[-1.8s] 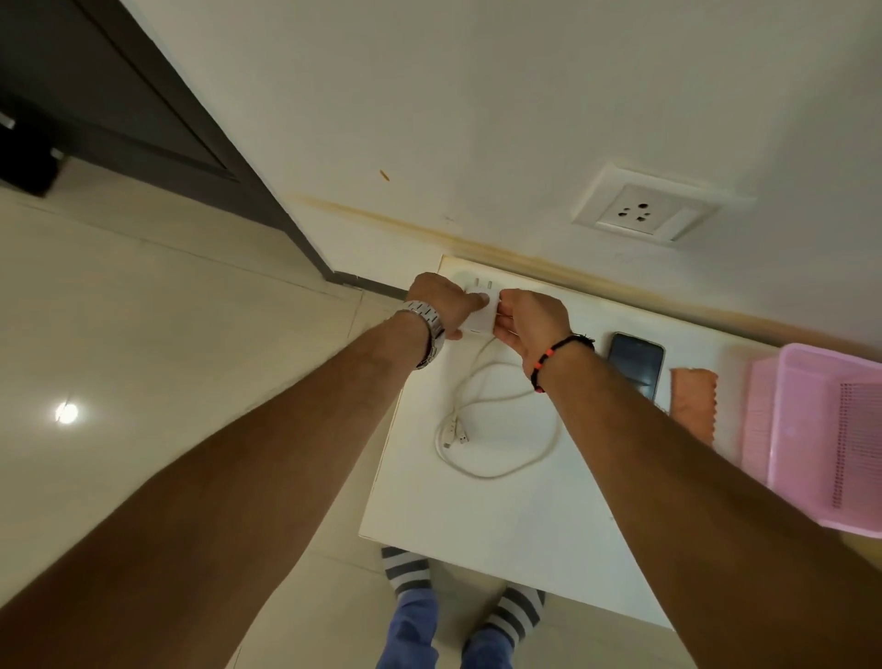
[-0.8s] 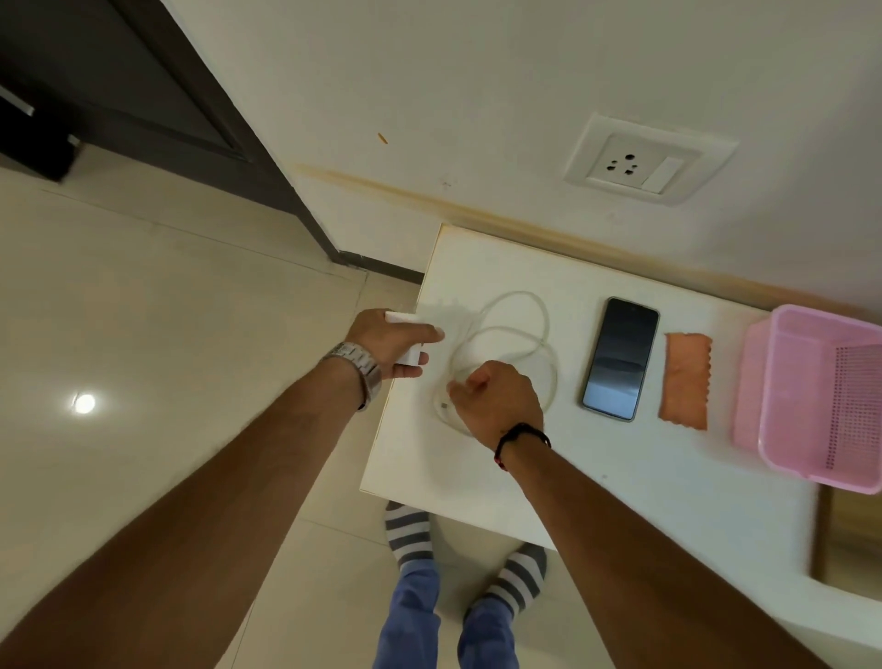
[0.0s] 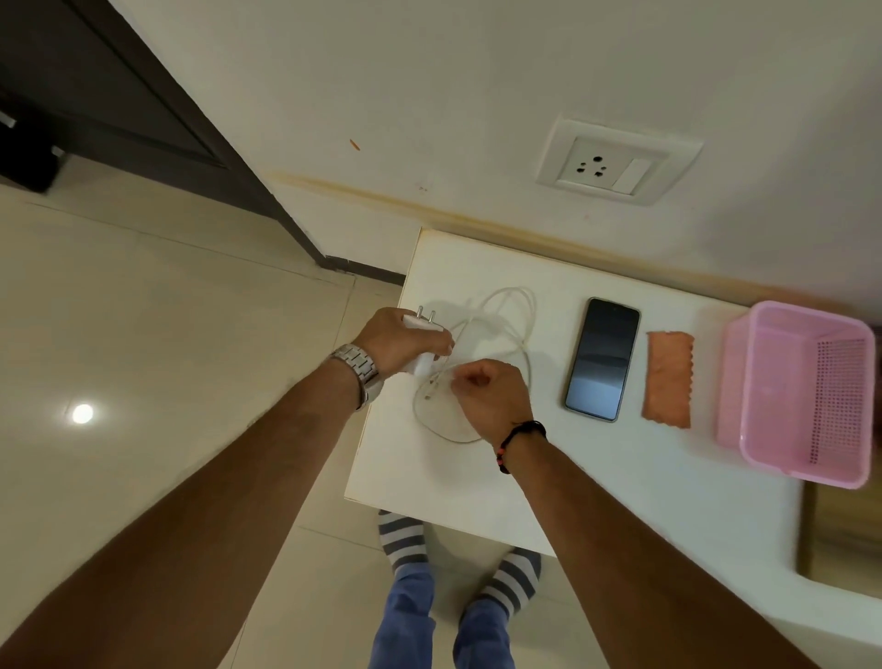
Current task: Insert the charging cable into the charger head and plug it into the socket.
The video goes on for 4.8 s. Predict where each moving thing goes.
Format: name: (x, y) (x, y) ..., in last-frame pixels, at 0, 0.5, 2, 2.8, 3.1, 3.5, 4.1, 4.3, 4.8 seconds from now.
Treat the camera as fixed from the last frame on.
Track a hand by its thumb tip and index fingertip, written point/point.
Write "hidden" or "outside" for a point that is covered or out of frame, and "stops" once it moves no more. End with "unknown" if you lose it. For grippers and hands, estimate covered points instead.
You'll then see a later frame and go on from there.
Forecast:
white charger head: (422, 345) (429, 294) (485, 252) (498, 258) (527, 276) (561, 258) (579, 216) (580, 212) (583, 202)
white charging cable: (475, 361) (478, 396) (499, 422) (502, 409) (511, 407) (511, 405) (510, 399) (509, 399) (504, 393)
left hand: (449, 351)/(440, 342) (466, 309)/(446, 303) (486, 237)/(481, 253) (502, 251)/(492, 233) (513, 277)/(513, 240) (546, 258)/(534, 254) (562, 216)/(553, 215) (563, 213)/(555, 214) (570, 204)/(557, 206)
right hand: (456, 377)/(454, 384) (477, 274)/(467, 310) (527, 277)/(492, 312) (558, 272)/(534, 280) (547, 273)/(538, 260) (578, 269)/(572, 257) (591, 226)/(591, 222) (590, 224)/(593, 218) (593, 213)/(596, 209)

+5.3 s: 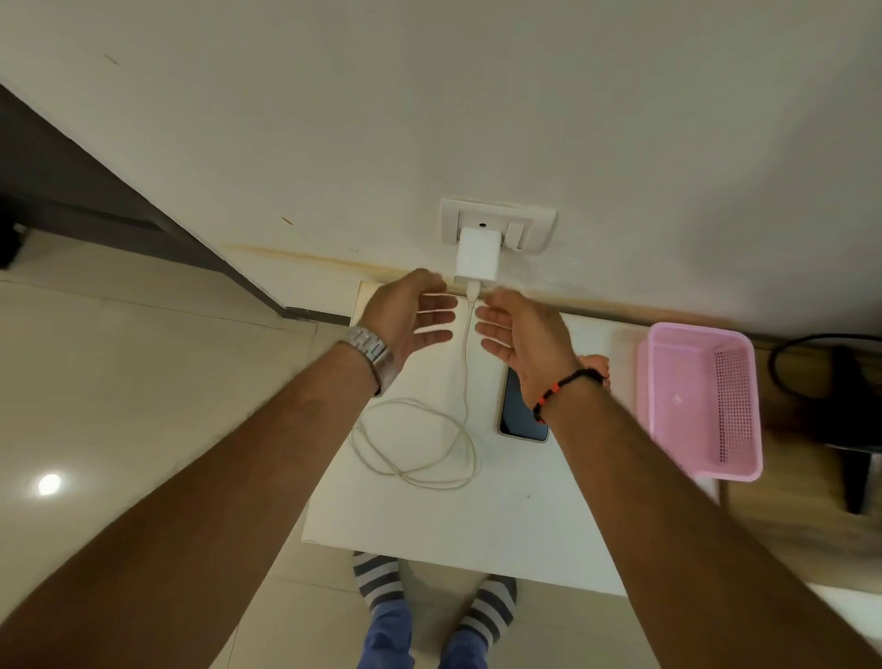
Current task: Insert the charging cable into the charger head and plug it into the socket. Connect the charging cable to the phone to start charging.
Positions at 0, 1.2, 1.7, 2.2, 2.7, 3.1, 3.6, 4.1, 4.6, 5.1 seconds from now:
white charging cable: (425, 430) (415, 436) (412, 417) (380, 413) (404, 395) (385, 424) (353, 443) (385, 408) (389, 412) (401, 411)
black smartphone: (520, 404) (520, 404) (520, 404) (520, 404) (520, 404) (520, 404) (520, 404) (520, 404) (558, 407) (541, 397)
left hand: (437, 280)/(450, 293) (400, 337)/(403, 341) (414, 403)/(422, 416) (315, 332)/(332, 332) (429, 398)/(440, 419) (381, 367)/(402, 384) (357, 422)/(318, 424) (483, 391)/(484, 380) (526, 386)/(515, 407) (501, 375)/(505, 385)
right hand: (494, 293)/(481, 301) (449, 460)/(444, 492) (422, 426)/(407, 451) (440, 448)/(432, 477) (424, 423)/(407, 441) (463, 405)/(450, 437) (513, 405)/(502, 403) (564, 406)/(561, 434) (564, 403)/(558, 423) (553, 422)/(540, 425)

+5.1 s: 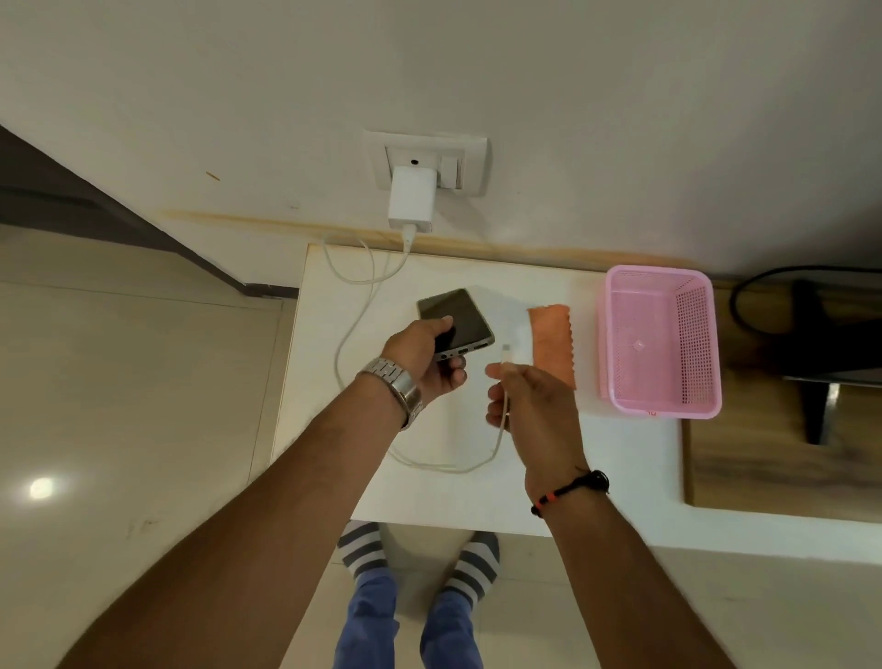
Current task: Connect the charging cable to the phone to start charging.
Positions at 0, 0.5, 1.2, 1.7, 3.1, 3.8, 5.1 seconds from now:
white charging cable: (338, 366) (326, 365) (348, 477) (338, 485) (313, 389) (280, 433) (208, 390)
black smartphone: (456, 324) (437, 321) (432, 306) (433, 311) (455, 366) (421, 341) (409, 333)
left hand: (453, 329)/(459, 339) (437, 325)/(443, 332) (429, 311)/(432, 321) (431, 323)/(433, 326) (440, 359)/(453, 374) (363, 318)/(368, 296) (354, 312)/(365, 327)
right hand: (502, 369)/(488, 373) (455, 363)/(440, 380) (450, 364)/(435, 378) (437, 391)/(435, 398) (475, 369)/(464, 366) (436, 344)/(439, 354) (436, 296)/(439, 294)

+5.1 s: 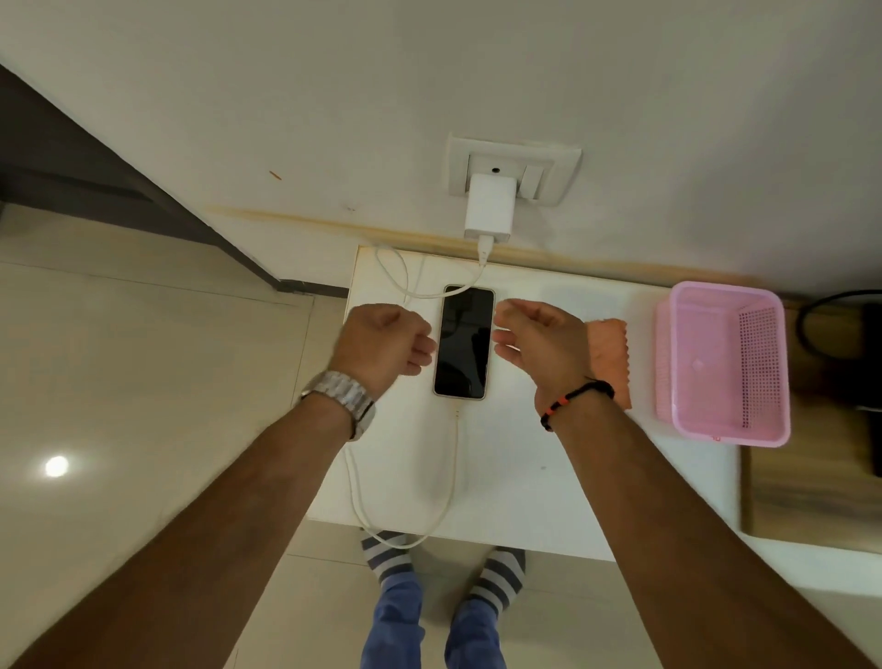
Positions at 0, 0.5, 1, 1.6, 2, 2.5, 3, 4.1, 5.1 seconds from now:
white charging cable: (349, 448) (349, 448) (354, 410) stops
left hand: (417, 323)/(426, 339) (489, 203)/(477, 228) (491, 199)/(476, 214) (488, 191)/(476, 216) (391, 220)/(404, 222) (362, 241)/(381, 223) (354, 249)/(374, 235) (338, 267)/(364, 263) (372, 320)/(373, 318)
right hand: (502, 309)/(503, 307) (482, 248)/(478, 256) (481, 248)/(482, 257) (485, 245)/(483, 258) (543, 257)/(528, 254) (542, 237)/(523, 213) (550, 243)/(531, 225) (574, 272)/(559, 258) (549, 284)/(536, 271)

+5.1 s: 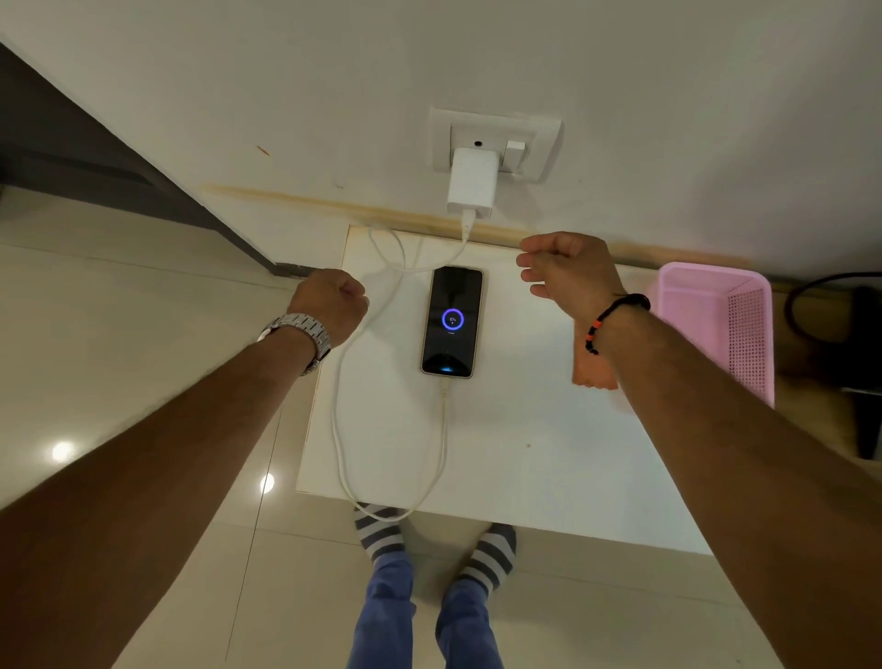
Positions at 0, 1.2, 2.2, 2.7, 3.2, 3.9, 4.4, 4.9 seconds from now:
white charging cable: (336, 379) (304, 326) (323, 331) (324, 324) (320, 326) (320, 337) (321, 339) (439, 452)
left hand: (360, 296)/(361, 295) (323, 244)/(324, 244) (334, 265)/(356, 245) (336, 214)/(354, 220) (386, 228)/(386, 236) (410, 462)/(407, 452) (419, 451)/(418, 453) (432, 447)/(420, 434)
right hand: (535, 260)/(523, 247) (452, 229)/(445, 235) (495, 226)/(479, 236) (454, 252)/(453, 257) (469, 269)/(467, 274) (423, 414)/(432, 425) (431, 418)/(435, 424) (441, 412)/(447, 425)

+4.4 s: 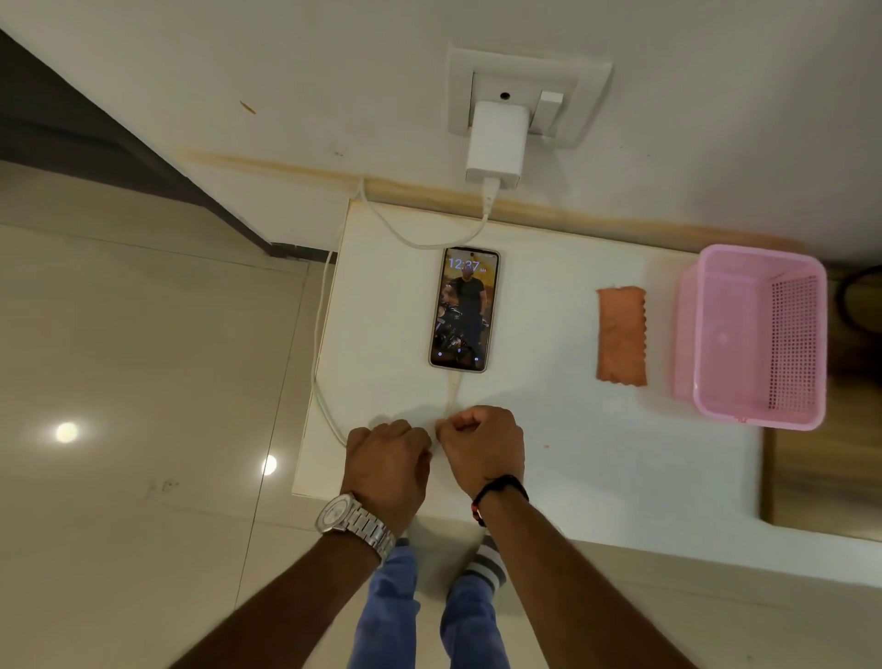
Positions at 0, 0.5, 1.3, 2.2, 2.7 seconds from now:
white charging cable: (317, 331) (453, 463) stops
orange cloth: (622, 335) (622, 335) (628, 335) (771, 335) (770, 331)
left hand: (426, 452)/(426, 455) (441, 449)/(428, 434) (619, 306)/(612, 285) (787, 287)/(783, 282) (792, 271)/(774, 236)
right hand: (440, 416)/(445, 422) (451, 410)/(458, 425) (636, 363)/(644, 370) (756, 385)/(775, 375) (778, 367)/(787, 368)

